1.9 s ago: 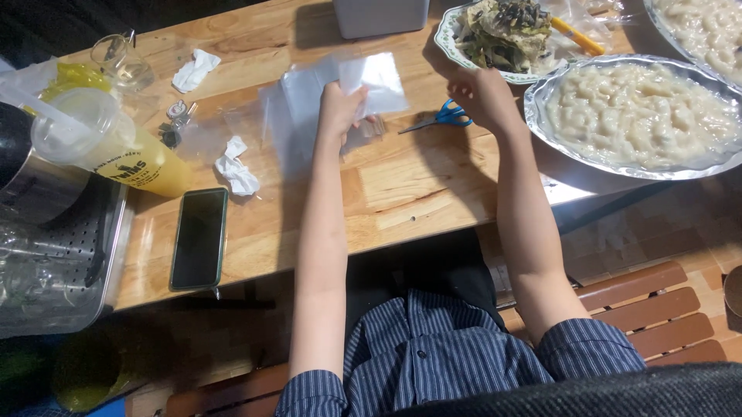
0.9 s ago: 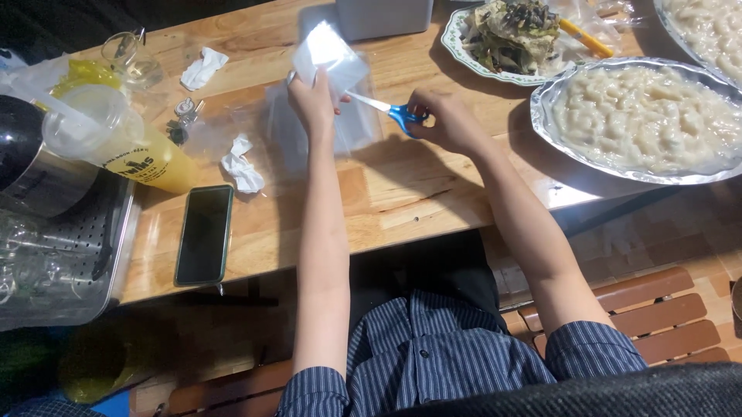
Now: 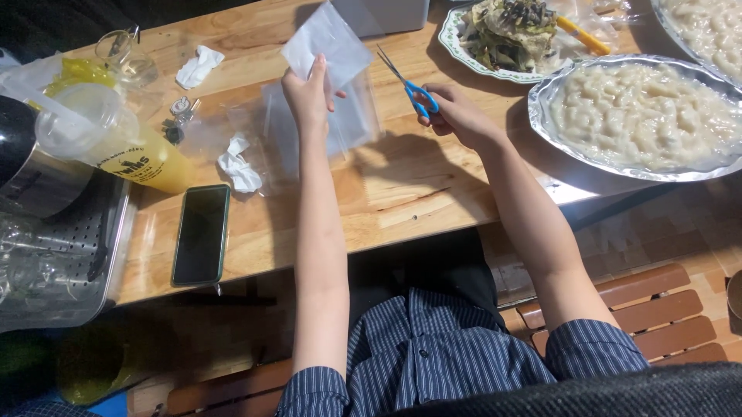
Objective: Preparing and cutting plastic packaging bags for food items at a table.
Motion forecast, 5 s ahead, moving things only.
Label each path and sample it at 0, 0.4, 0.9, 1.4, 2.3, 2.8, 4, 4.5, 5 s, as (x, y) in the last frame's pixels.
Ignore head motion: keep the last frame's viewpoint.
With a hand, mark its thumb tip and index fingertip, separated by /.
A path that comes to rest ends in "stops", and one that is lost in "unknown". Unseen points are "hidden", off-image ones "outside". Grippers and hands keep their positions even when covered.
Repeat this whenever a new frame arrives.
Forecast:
blue-handled scissors: (409, 87) (407, 87) (406, 87) (454, 56) (441, 68) (441, 59) (471, 51) (417, 69) (465, 50)
folded clear plastic bag: (327, 46) (332, 47) (333, 47) (347, 54) (403, 90) (410, 84) (403, 74) (400, 65) (404, 75)
left hand: (321, 56)/(323, 69) (325, 56)/(328, 66) (327, 56)/(327, 63) (343, 56)/(343, 67) (405, 86)/(401, 71) (406, 90)/(408, 74) (390, 85)/(392, 77) (387, 84)/(392, 78) (398, 86)/(396, 82)
right hand: (414, 94)/(428, 109) (409, 97)/(426, 110) (410, 97)/(424, 109) (436, 69)/(451, 63) (424, 86)/(446, 68) (431, 90)/(449, 69) (450, 61)/(473, 50) (415, 81)/(438, 63) (445, 53)/(467, 49)

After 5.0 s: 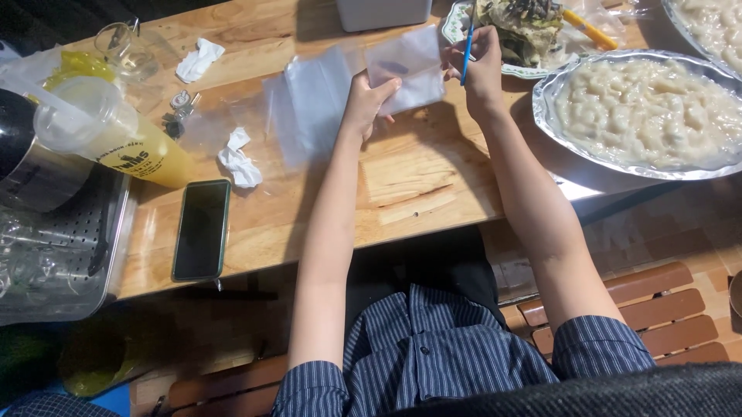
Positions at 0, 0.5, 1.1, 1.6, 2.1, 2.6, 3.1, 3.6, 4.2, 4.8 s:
blue-handled scissors: (468, 44) (468, 44) (416, 88) (416, 91) (419, 89) stops
folded clear plastic bag: (406, 70) (404, 62) (342, 35) (344, 38) (356, 40) (357, 41) (362, 43) (362, 44) (369, 47) (375, 50)
left hand: (399, 81)/(397, 77) (395, 73)/(395, 74) (330, 50)/(331, 51) (334, 49)/(337, 47) (346, 50)/(346, 49) (346, 50)/(347, 50) (353, 52)/(352, 53) (355, 53)/(355, 55) (362, 58)/(363, 59) (369, 63)/(372, 67)
right hand: (447, 47)/(470, 43) (444, 49)/(470, 44) (406, 108)/(418, 109) (407, 103)/(421, 112) (405, 103)/(432, 110) (406, 105)/(430, 112) (412, 99)/(424, 111) (408, 101)/(426, 111) (407, 100)/(430, 109) (407, 90)/(421, 100)

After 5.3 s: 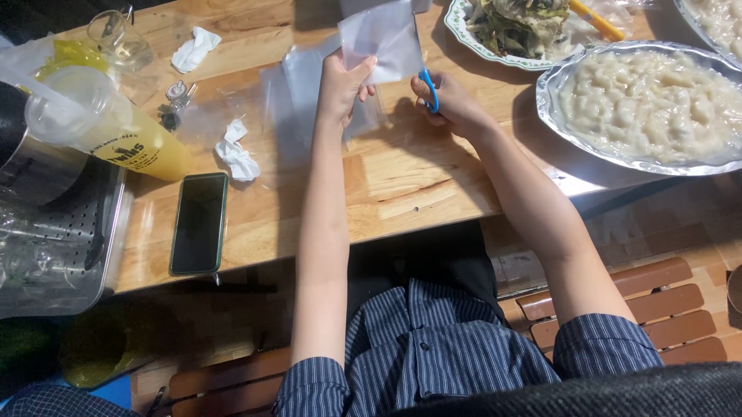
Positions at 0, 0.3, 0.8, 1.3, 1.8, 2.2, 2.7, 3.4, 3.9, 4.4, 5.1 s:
blue-handled scissors: (427, 78) (426, 77) (430, 78) (431, 81) (418, 90) (413, 99) (411, 99) (439, 80) (449, 83) (453, 90) (453, 90)
folded clear plastic bag: (380, 42) (381, 43) (386, 47) (390, 54) (375, 79) (370, 91) (367, 89) (355, 82) (362, 87) (349, 88) (349, 84)
left hand: (374, 56)/(377, 59) (375, 57)/(380, 62) (379, 61)/(383, 64) (383, 69)/(387, 76) (371, 89)/(368, 89) (365, 97)/(362, 96) (364, 98)/(362, 100) (349, 91)/(348, 92) (357, 96)/(356, 97) (339, 88)/(337, 94) (342, 90)/(341, 92)
right hand: (410, 77)/(420, 89) (408, 82)/(427, 93) (410, 79)/(416, 85) (412, 80)/(413, 85) (402, 103)/(410, 103) (401, 111)/(405, 113) (399, 110)/(403, 117) (474, 90)/(466, 65) (472, 114)/(475, 87) (425, 154)/(425, 153) (394, 284)/(394, 289)

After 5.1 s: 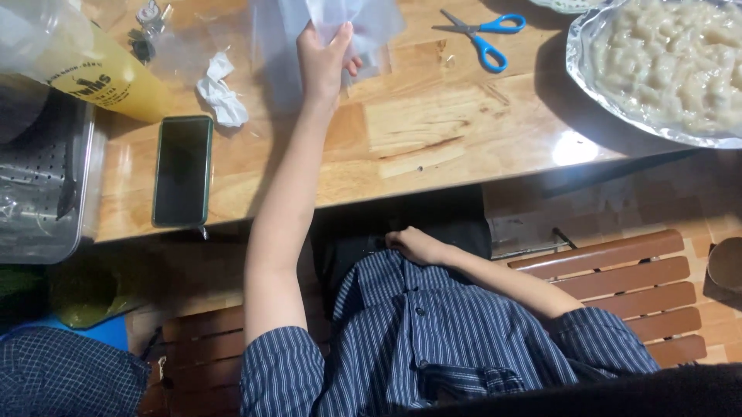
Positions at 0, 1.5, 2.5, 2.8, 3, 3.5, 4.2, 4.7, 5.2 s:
folded clear plastic bag: (356, 19) (344, 11) (347, 14) (364, 28) (368, 10) (360, 9) (361, 4) (408, 53) (418, 47)
thin clear plastic strip: hidden hidden (470, 92) (298, 16) (239, 29) (149, 50) stops
left hand: (348, 26)/(346, 28) (336, 22)/(335, 21) (340, 26)/(340, 32) (352, 33)/(352, 31) (356, 36)/(357, 40) (351, 28)/(352, 23) (358, 17)/(357, 13) (392, 46)/(394, 46) (394, 62)/(404, 56)
right hand: (390, 245)/(390, 251) (473, 76)/(465, 76) (490, 92)/(476, 96) outside/(373, 23) (220, 12)/(238, 14) (171, 48)/outside outside (421, 35)/(447, 39) (440, 56)/(440, 33)

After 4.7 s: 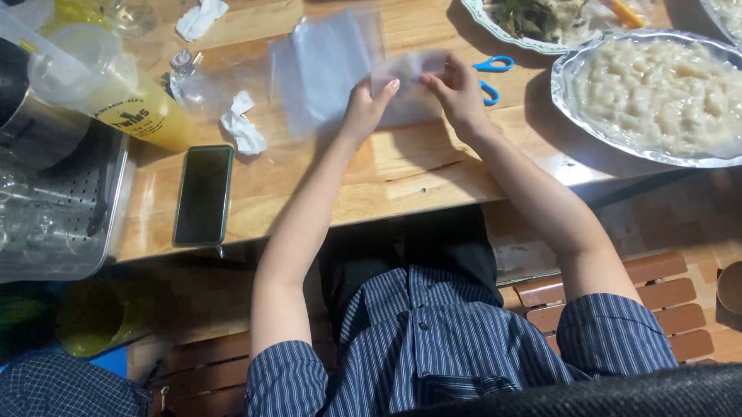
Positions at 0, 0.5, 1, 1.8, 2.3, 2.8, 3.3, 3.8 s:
folded clear plastic bag: (409, 88) (419, 82) (413, 76) (410, 80) (422, 83) (422, 81) (414, 113) (410, 79)
left hand: (395, 82)/(397, 82) (397, 96)/(406, 90) (392, 82)/(395, 88) (395, 79)/(395, 69) (409, 92)/(410, 73) (407, 85)/(398, 64) (409, 85)/(406, 61) (393, 79)/(370, 59)
right hand: (420, 73)/(444, 76) (438, 90)/(437, 70) (433, 85)/(426, 64) (429, 71)/(435, 54) (442, 91)/(438, 75) (438, 84)/(438, 78) (430, 93)/(426, 94) (421, 80)/(421, 66)

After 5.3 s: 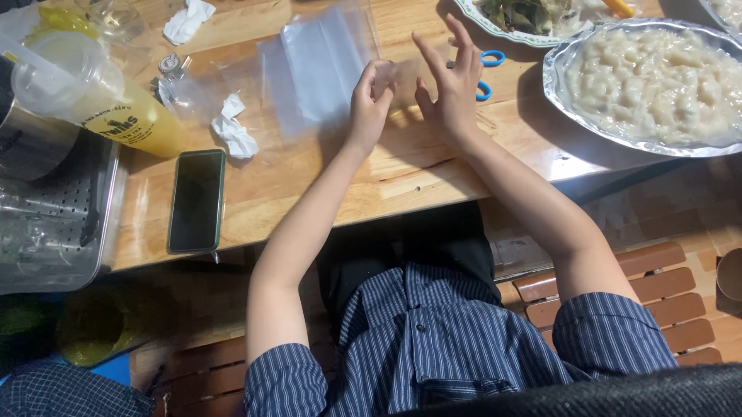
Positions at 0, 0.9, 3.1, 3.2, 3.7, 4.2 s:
folded clear plastic bag: (406, 81) (409, 78) (411, 18) (415, 25) stops
left hand: (393, 82)/(395, 70) (388, 78)/(391, 67) (390, 80)/(401, 82) (391, 81)/(402, 83) stops
right hand: (427, 83)/(415, 36) (427, 65)/(434, 68) (444, 15)/(445, 7) (444, 21)/(438, 17) (456, 23)/(453, 4) (445, 22)/(445, 10)

